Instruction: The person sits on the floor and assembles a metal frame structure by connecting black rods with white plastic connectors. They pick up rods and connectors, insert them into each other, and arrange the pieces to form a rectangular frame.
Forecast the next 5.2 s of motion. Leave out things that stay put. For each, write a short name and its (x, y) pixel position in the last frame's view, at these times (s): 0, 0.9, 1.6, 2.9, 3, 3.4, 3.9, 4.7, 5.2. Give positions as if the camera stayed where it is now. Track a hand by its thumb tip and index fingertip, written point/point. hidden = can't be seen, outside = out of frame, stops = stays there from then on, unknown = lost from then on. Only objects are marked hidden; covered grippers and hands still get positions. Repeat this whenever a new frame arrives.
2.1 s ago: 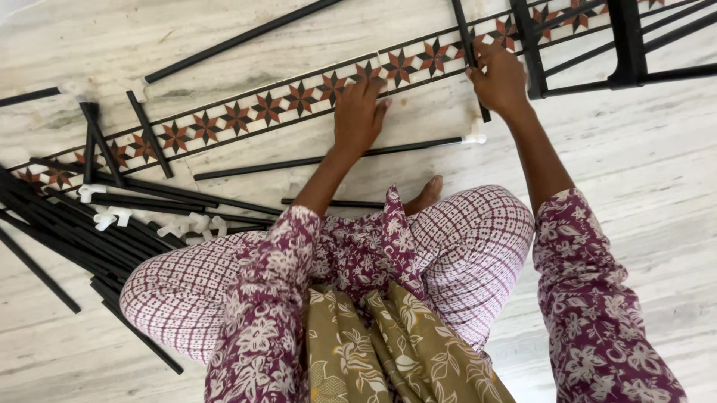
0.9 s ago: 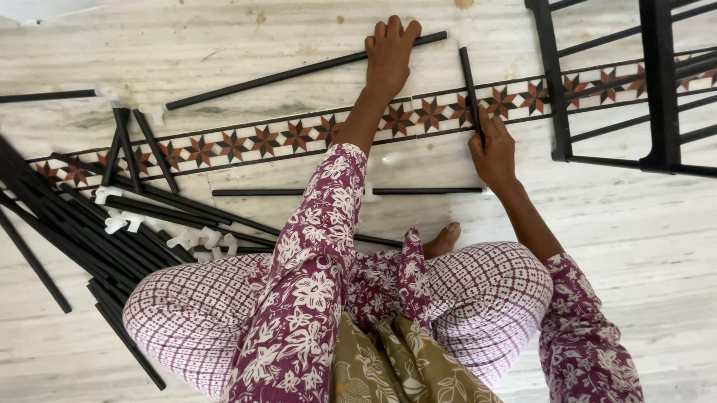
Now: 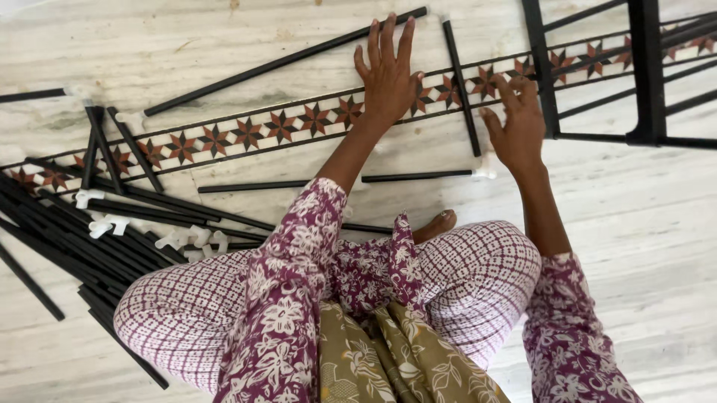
long black rod: (286, 62) hidden hidden (324, 36) stops
short black rod: (462, 88) (454, 68) (458, 65) (446, 72) (445, 69) (442, 69) (439, 58) (500, 83) (500, 83)
white plastic connector: (484, 171) (465, 146) (456, 148) (456, 145) (457, 144) (455, 144) (452, 135) (502, 154) (502, 154)
left hand: (415, 74)/(414, 26) (441, 106)/(466, 95) (441, 106)/(478, 80) (453, 121)/(463, 106) (452, 120)/(464, 107) (450, 128)/(455, 116) (441, 111)/(455, 103) (162, 190)/(156, 182) (187, 214)/(152, 204)
right hand: (482, 109)/(495, 81) (466, 151)/(470, 139) (458, 153)/(462, 143) (462, 150)/(460, 140) (463, 151)/(460, 140) (465, 150)/(457, 139) (454, 143)/(455, 131) (368, 202)/(360, 172) (347, 197)/(334, 170)

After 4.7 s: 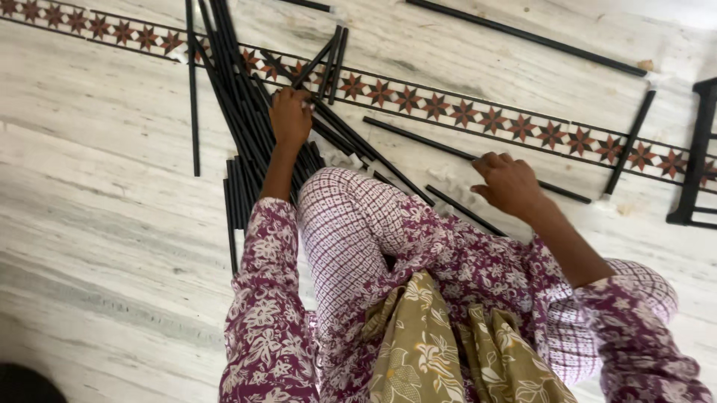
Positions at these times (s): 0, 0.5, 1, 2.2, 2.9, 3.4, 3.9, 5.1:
long black rod: (470, 158) (470, 158) (470, 158) (470, 158) (497, 150) (495, 154) (493, 158) (495, 160)
white plastic connector: (314, 119) (314, 119) (315, 129) (357, 101) (366, 110) (367, 114) stops
left hand: (309, 108)/(308, 100) (313, 137)/(294, 116) (322, 131)/(318, 121) (362, 106)/(348, 98) (363, 116)/(361, 106) (366, 119)/(362, 111) (362, 124)/(365, 123) (363, 130)/(357, 107)
right hand: (474, 192)/(477, 165) (451, 183)/(453, 155) (449, 181)/(450, 156) (450, 176)/(453, 154) (435, 138)/(436, 131) (432, 143)/(431, 137) (425, 143)/(421, 141) (408, 160)/(406, 154)

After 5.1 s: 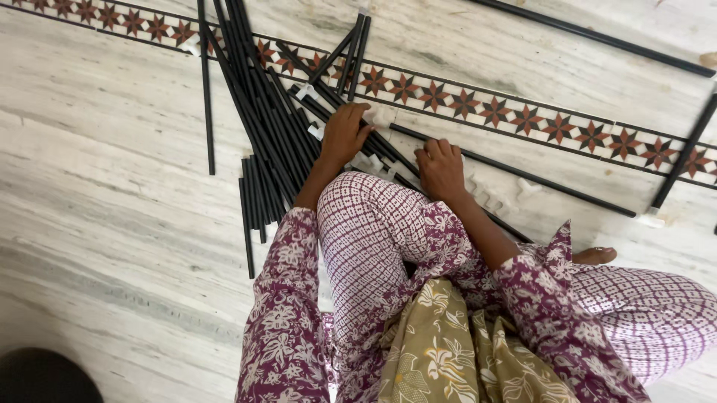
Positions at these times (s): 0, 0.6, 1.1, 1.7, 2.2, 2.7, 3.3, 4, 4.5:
short black rod: (247, 228) (247, 228) (247, 228) (237, 194) (245, 214) stops
long black rod: hidden hidden hidden hidden (272, 138) (260, 137) (289, 116) (270, 99) hidden
left hand: (374, 130)/(369, 106) (286, 160)/(278, 156) (260, 170)/(262, 172) (240, 175)/(237, 172) (274, 135)/(268, 126) (272, 142)/(260, 129) (304, 137)/(298, 147) (299, 140)/(287, 124) (364, 151)/(371, 141)
right hand: (420, 162)/(419, 157) (428, 176)/(427, 164) stops

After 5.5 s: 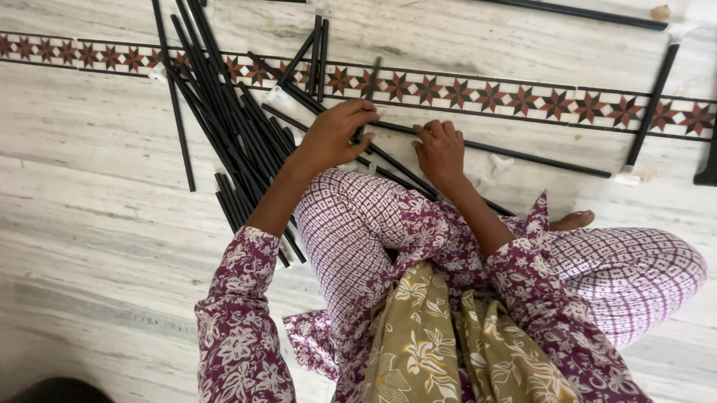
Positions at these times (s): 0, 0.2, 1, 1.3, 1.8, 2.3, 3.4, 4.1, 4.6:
long black rod: (488, 149) (488, 149) (501, 145) (511, 145) (544, 146) (544, 146) (540, 137) (546, 143) (553, 142)
short black rod: (369, 95) (388, 80) (444, 113) (473, 116) (439, 104) (400, 79) (392, 78) (394, 72) (398, 73)
left hand: (369, 141)/(375, 119) (408, 118)/(396, 91) (377, 126)/(380, 117) (369, 137)/(362, 122) (371, 50)/(378, 20) (384, 3)/outside (411, 111)/(387, 110) (400, 106)/(386, 111) (401, 116)/(387, 120)
right hand: (416, 145)/(417, 131) (433, 141)/(430, 136) (441, 132)/(448, 110) (472, 130)/(479, 109) (433, 111)/(440, 98) (395, 88)/(405, 64) (409, 133)/(409, 125) (415, 147)/(412, 140) (418, 148)/(415, 141)

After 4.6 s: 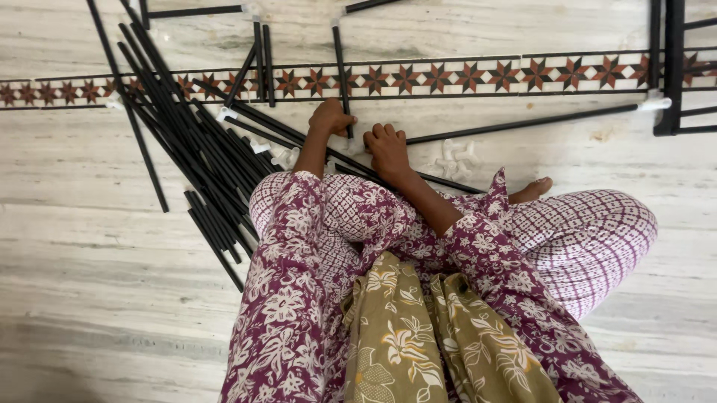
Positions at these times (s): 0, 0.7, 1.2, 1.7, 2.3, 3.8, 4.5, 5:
short black rod: (654, 39) (654, 39) (654, 39) (588, 3) outside (588, 43) stops
long black rod: (504, 127) (449, 119) stops
white plastic connector: (355, 147) (345, 143) (337, 140) (326, 129) (328, 122) (319, 126) stops
short black rod: (343, 82) (310, 64) (318, 76) (310, 64) (311, 54) (308, 62) stops
short black rod: (260, 62) (260, 62) (260, 62) (260, 62) (260, 62) (262, 60) (263, 64) (237, 90)
short black rod: (195, 12) (195, 12) (195, 12) (195, 12) (195, 12) (195, 12) (172, 39) (173, 57)
white plastic connector: (253, 11) (253, 11) (253, 11) (253, 11) (253, 11) (253, 11) (241, 23) (239, 68)
left hand: (354, 122)/(342, 127) (313, 106)/(291, 109) (327, 129)/(316, 115) (322, 147)/(315, 81) (340, 118)/(318, 74) (272, 102)/(270, 99) (279, 85)/(257, 80) (235, 120)/(231, 119)
right hand: (373, 152)/(368, 145) (464, 87)/(481, 64) (564, 83)/(599, 59) (578, 83)/(608, 61) (562, 72)/(612, 31) (426, 164)/(423, 144) (423, 171)/(421, 153) (420, 171)/(417, 154)

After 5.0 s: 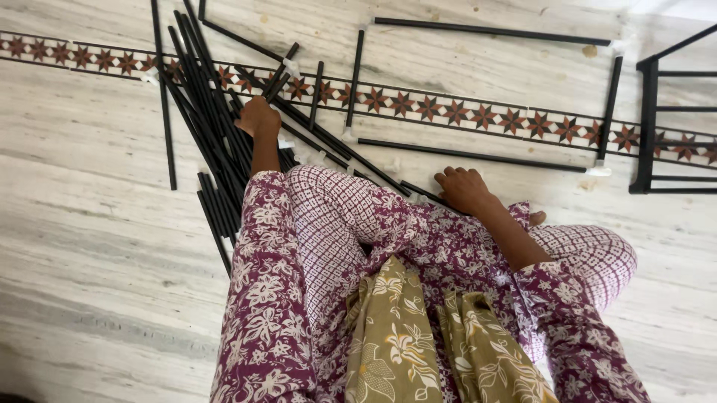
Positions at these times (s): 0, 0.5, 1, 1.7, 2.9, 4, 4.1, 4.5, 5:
short black rod: (277, 88) (284, 91) (372, 106) (447, 137) hidden (469, 191) stops
short black rod: (243, 41) (238, 44) (465, 56) (513, 142) (428, 166) (405, 139) (403, 139) (483, 111) (684, 156)
white plastic connector: (291, 67) (291, 74) (391, 52) (480, 129) (417, 109) (375, 99) (370, 102) hidden hidden
left hand: (271, 115)/(267, 114) (283, 100)/(273, 87) (372, 89)/(384, 98) (439, 134)/(432, 145) (415, 98)/(420, 105) (361, 81)/(373, 98) (359, 83)/(369, 97) (352, 40)/(370, 54) (445, 136)/(436, 132)
right hand: (442, 197)/(441, 181) (445, 200)/(444, 182) (448, 150)/(470, 114) (487, 135)/(473, 144) (436, 157)/(424, 168) (407, 153)/(407, 173) (401, 160)/(405, 177) (470, 137)/(477, 137) (653, 162)/(653, 164)

